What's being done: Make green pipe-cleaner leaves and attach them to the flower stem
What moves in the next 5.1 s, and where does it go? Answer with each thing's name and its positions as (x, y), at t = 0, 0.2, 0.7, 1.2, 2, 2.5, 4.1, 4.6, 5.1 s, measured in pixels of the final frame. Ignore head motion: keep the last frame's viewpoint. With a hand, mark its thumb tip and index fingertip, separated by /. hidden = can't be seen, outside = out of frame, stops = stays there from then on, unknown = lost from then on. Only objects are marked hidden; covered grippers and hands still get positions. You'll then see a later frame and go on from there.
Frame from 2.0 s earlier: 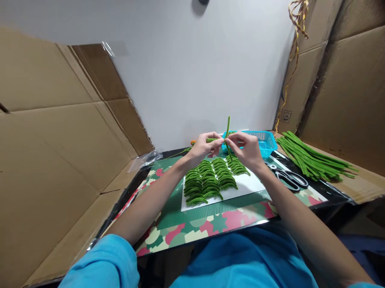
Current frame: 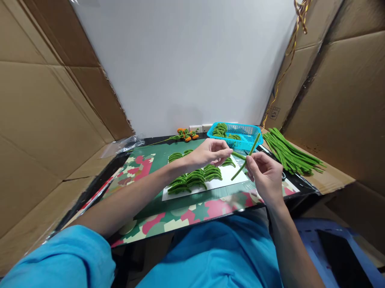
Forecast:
green pipe-cleaner leaf: (245, 158) (241, 164) (259, 160) (234, 157) (232, 149) (230, 149) (201, 130) (201, 134) (210, 142)
left hand: (237, 153)/(228, 158) (236, 155)/(226, 158) (244, 176)/(239, 167) (243, 155)/(230, 153) (234, 153)/(230, 152) (234, 152)/(229, 151) (205, 134)/(201, 138) (205, 139)/(202, 141) (212, 140)/(209, 144)
right hand: (246, 158)/(248, 167) (239, 164)/(242, 174) (261, 162)/(259, 164) (231, 165)/(227, 172) (220, 160)/(229, 171) (230, 150)/(234, 165) unknown

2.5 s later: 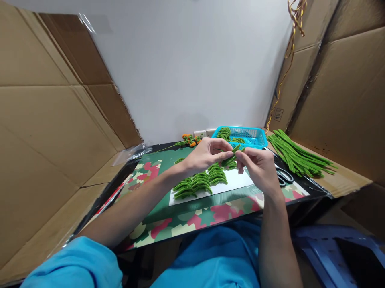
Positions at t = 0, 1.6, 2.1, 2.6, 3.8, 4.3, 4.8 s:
green pipe-cleaner leaf: (234, 151) (206, 134) (206, 137) (215, 145) hidden (237, 176) (244, 175)
left hand: (237, 155)/(233, 154) (209, 138)/(205, 141) (209, 142)/(207, 144) (216, 143)/(214, 148) unknown

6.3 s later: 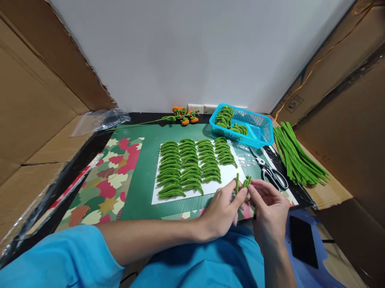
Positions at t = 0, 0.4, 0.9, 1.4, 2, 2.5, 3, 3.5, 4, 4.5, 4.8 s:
green pipe-cleaner leaf: (243, 186) (242, 188) (239, 194) (236, 186) (236, 190) (236, 193) (238, 196) (246, 196) (244, 190) (242, 187) (238, 185)
left hand: (249, 188)/(246, 197) (246, 186)/(245, 200) (246, 186)/(244, 204) (246, 184)/(241, 190) (250, 189)/(243, 193) (248, 193)/(245, 196) (250, 198)/(245, 201) (261, 203)/(252, 208) (258, 196)/(248, 200) (252, 190)/(243, 197) (246, 185)/(239, 193)
right hand: (248, 188)/(251, 181) (247, 189)/(250, 183) (246, 191)/(246, 187) (245, 190)/(250, 181) (249, 191)/(247, 186) (250, 194)/(247, 191) (254, 197)/(248, 196) (262, 194)/(247, 184) (261, 190)/(250, 180) (252, 187)/(248, 187) (247, 187)/(244, 190)

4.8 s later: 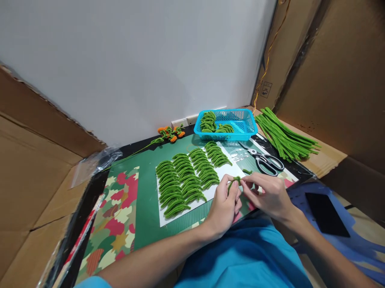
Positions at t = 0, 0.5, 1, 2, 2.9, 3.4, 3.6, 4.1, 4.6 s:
green pipe-cleaner leaf: (234, 182) (232, 183) (231, 185) (233, 186) (222, 173) (215, 164) (207, 157) (207, 156) (207, 146)
left hand: (240, 180)/(238, 189) (238, 177)/(234, 186) (241, 179)/(235, 185) (242, 181)/(237, 188) (241, 197)/(244, 196) (217, 153)/(226, 156) (209, 148)/(216, 151) (206, 147)/(215, 150) (208, 142)/(215, 143)
right hand: (243, 181)/(242, 185) (241, 180)/(239, 184) (242, 181)/(240, 185) (242, 182)/(241, 186) (247, 189)/(249, 198) (293, 157)/(261, 147) (291, 160)/(259, 147) (287, 163)/(258, 144) (228, 202)/(215, 183)

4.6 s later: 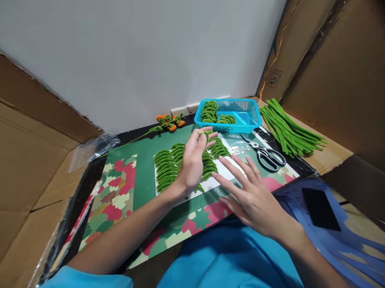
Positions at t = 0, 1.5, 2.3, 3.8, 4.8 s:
green pipe-cleaner leaf: (206, 137) (231, 164) (232, 169) (234, 177) (234, 180)
left hand: (207, 132)/(215, 134) (247, 165)/(239, 174) (246, 168)/(238, 172) (248, 184)/(240, 188) (252, 186)/(244, 189)
right hand: (226, 196)/(213, 176) (254, 171)/(252, 154) (244, 174)/(241, 172) (250, 183)/(246, 186) (249, 183)/(246, 185)

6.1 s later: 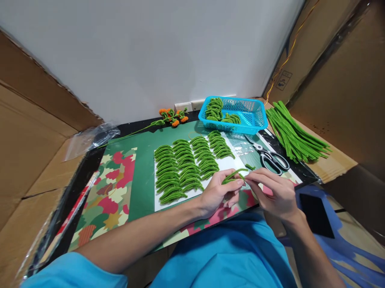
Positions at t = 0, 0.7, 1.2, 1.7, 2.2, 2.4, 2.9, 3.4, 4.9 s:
green pipe-cleaner leaf: (233, 177) (233, 180) (235, 180) (232, 178) (231, 183) (235, 185) (233, 179) (233, 178) (228, 178)
left hand: (248, 182)/(243, 184) (251, 183)/(242, 187) (251, 183)/(247, 184) (246, 175)/(240, 178) (247, 181)/(244, 184) (251, 185)/(248, 187) (250, 180)/(249, 181) (253, 183)/(248, 186) (248, 177)/(252, 181)
right hand: (250, 181)/(244, 182) (246, 178)/(244, 183) (253, 176)/(246, 176) (247, 180)/(245, 183) (245, 181)/(248, 189) (247, 177)/(255, 195) (253, 183)/(255, 194) (257, 186)/(248, 176) (248, 169)/(254, 189)

